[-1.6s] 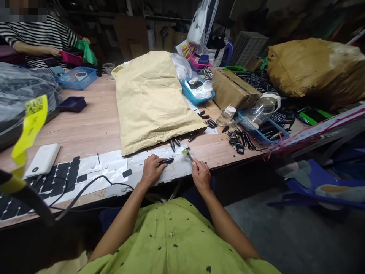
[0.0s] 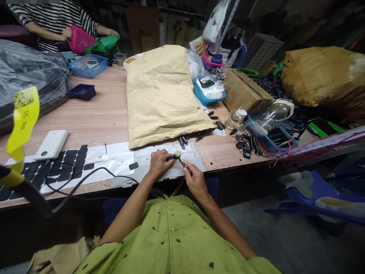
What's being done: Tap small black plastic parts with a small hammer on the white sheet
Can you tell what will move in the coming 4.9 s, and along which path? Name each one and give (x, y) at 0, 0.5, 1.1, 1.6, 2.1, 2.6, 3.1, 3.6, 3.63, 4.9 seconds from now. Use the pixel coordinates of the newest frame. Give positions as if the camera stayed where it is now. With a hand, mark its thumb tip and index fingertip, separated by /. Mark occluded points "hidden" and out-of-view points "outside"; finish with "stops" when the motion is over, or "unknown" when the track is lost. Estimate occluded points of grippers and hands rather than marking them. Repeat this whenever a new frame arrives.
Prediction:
small hammer with yellow-green head: (181, 161) (192, 156) (191, 156) (191, 156) (190, 156) (192, 157) (185, 158) (185, 160) (185, 160) (188, 155)
small black plastic part: (172, 158) (173, 157) (167, 189) hidden hidden hidden hidden hidden hidden hidden
small black plastic part: (181, 142) (181, 142) (181, 142) (181, 142) (176, 151) (174, 157) (174, 157) (174, 157) (174, 157) (179, 185)
left hand: (172, 159)/(174, 157) (172, 157)/(172, 160) (166, 189)/(165, 194) (178, 151)/(176, 155) (172, 154)/(172, 152) (171, 159)/(172, 157) (171, 160)/(173, 156) (170, 160)/(173, 157) (170, 160)/(173, 157) (176, 185)/(176, 185)
right hand: (185, 168)/(179, 161) (198, 165)/(193, 158) (196, 164)/(191, 156) (195, 163)/(191, 156) (195, 164)/(191, 156) (194, 165)/(190, 159) (190, 165)/(183, 158) (189, 167)/(182, 160) (188, 167)/(182, 159) (194, 162)/(189, 155)

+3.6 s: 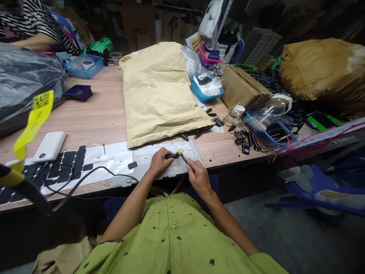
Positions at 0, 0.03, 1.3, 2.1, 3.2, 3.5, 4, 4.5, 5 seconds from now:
small hammer with yellow-green head: (184, 158) (184, 158) (188, 153) (191, 151) (192, 152) (183, 160) (180, 159) (190, 152) (189, 152)
small black plastic part: (173, 155) (173, 155) (178, 183) hidden hidden hidden hidden hidden hidden
small black plastic part: (185, 137) (185, 137) (185, 137) (183, 137) (172, 156) (172, 156) (170, 156) (173, 155) (173, 158)
left hand: (170, 159)/(173, 155) (170, 159)/(173, 156) (175, 183)/(176, 183) (178, 143)/(181, 139) (171, 158)/(172, 155) (171, 157)/(173, 155) (172, 158)/(173, 156) (171, 154)/(173, 157) (170, 155)/(169, 163)
right hand: (188, 165)/(182, 158) (187, 165)/(181, 158) (193, 160)/(188, 153) (194, 158)/(190, 152) (193, 158)/(190, 154) (187, 166)/(181, 161) (184, 166)/(178, 160) (194, 159)/(190, 154) (194, 159)/(190, 153)

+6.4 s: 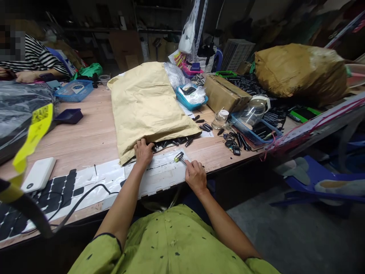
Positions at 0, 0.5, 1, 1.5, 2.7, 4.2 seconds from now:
small hammer with yellow-green head: (182, 161) (183, 161) (183, 164) (175, 170) (190, 161) (187, 162)
left hand: (149, 149)/(154, 146) (168, 168)/(168, 165) (166, 169)/(167, 166) (167, 169)/(168, 166) (162, 163)/(162, 172) (169, 157)/(169, 156)
right hand: (189, 168)/(184, 161) (189, 167)/(184, 160) (188, 170)/(183, 168) (180, 175)/(174, 172) (194, 168)/(190, 163) (191, 169)/(188, 162)

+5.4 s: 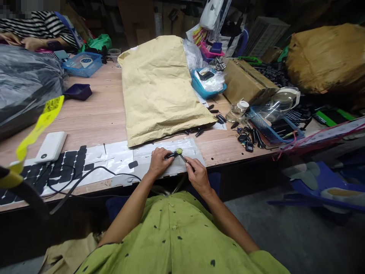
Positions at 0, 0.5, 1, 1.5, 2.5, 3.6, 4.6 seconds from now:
small hammer with yellow-green head: (183, 158) (192, 150) (198, 149) (197, 148) (196, 148) (187, 155) (196, 150)
small black plastic part: hidden hidden hidden hidden (155, 141) (175, 153) (177, 151)
left hand: (171, 157)/(173, 155) (172, 157)/(173, 154) (173, 158)/(174, 157) (169, 187)/(173, 183) (153, 143)/(155, 141) (173, 155)/(174, 153) (173, 150)/(174, 154)
right hand: (187, 163)/(181, 157) (196, 156)/(191, 150) (202, 154)/(199, 149) (201, 154)/(198, 148) (199, 155)/(196, 147) (191, 161)/(185, 157) (199, 155)/(195, 150)

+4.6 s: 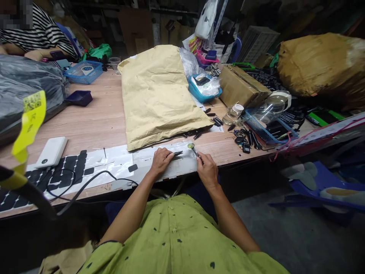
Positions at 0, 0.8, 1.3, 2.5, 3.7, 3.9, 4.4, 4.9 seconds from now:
small hammer with yellow-green head: (195, 152) (198, 151) (198, 152) (195, 153) (185, 159) (184, 160) (178, 164) (200, 151)
left hand: (172, 153)/(173, 157) (170, 151)/(169, 160) (171, 187)/(170, 183) (172, 134)/(170, 132) (171, 161)/(171, 159) (171, 161)/(172, 159) (171, 161)/(172, 159) (171, 156)/(172, 158)
right hand: (199, 158)/(194, 153) (202, 158)/(199, 153) (201, 158)/(199, 152) (199, 159)/(196, 152) (189, 164)/(183, 159) (188, 166)/(182, 160) (183, 169)/(176, 162) (203, 156)/(200, 152)

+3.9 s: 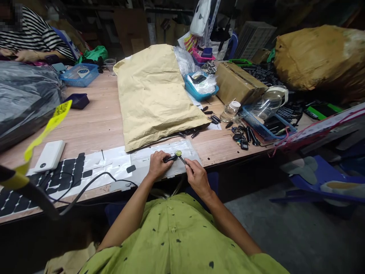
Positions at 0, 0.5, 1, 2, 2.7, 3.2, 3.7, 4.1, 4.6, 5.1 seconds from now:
small hammer with yellow-green head: (182, 159) (177, 164) (198, 150) (196, 149) (194, 150) (196, 149) (184, 160) (181, 161) (179, 161) (194, 149)
left hand: (170, 161)/(171, 158) (170, 160)/(171, 158) (170, 156)/(171, 158) (173, 176)/(173, 175) (174, 137)/(176, 136) (168, 161)/(169, 159) (170, 161)/(172, 158) (170, 161)/(172, 158) (171, 161)/(172, 159) (169, 156)/(170, 162)
right hand: (187, 165)/(180, 159) (182, 168)/(175, 162) (202, 155)/(199, 150) (199, 155)/(197, 149) (198, 156)/(196, 149) (200, 155)/(197, 149) (188, 164)/(182, 159) (186, 165)/(179, 160) (184, 165)/(177, 161) (199, 155)/(195, 149)

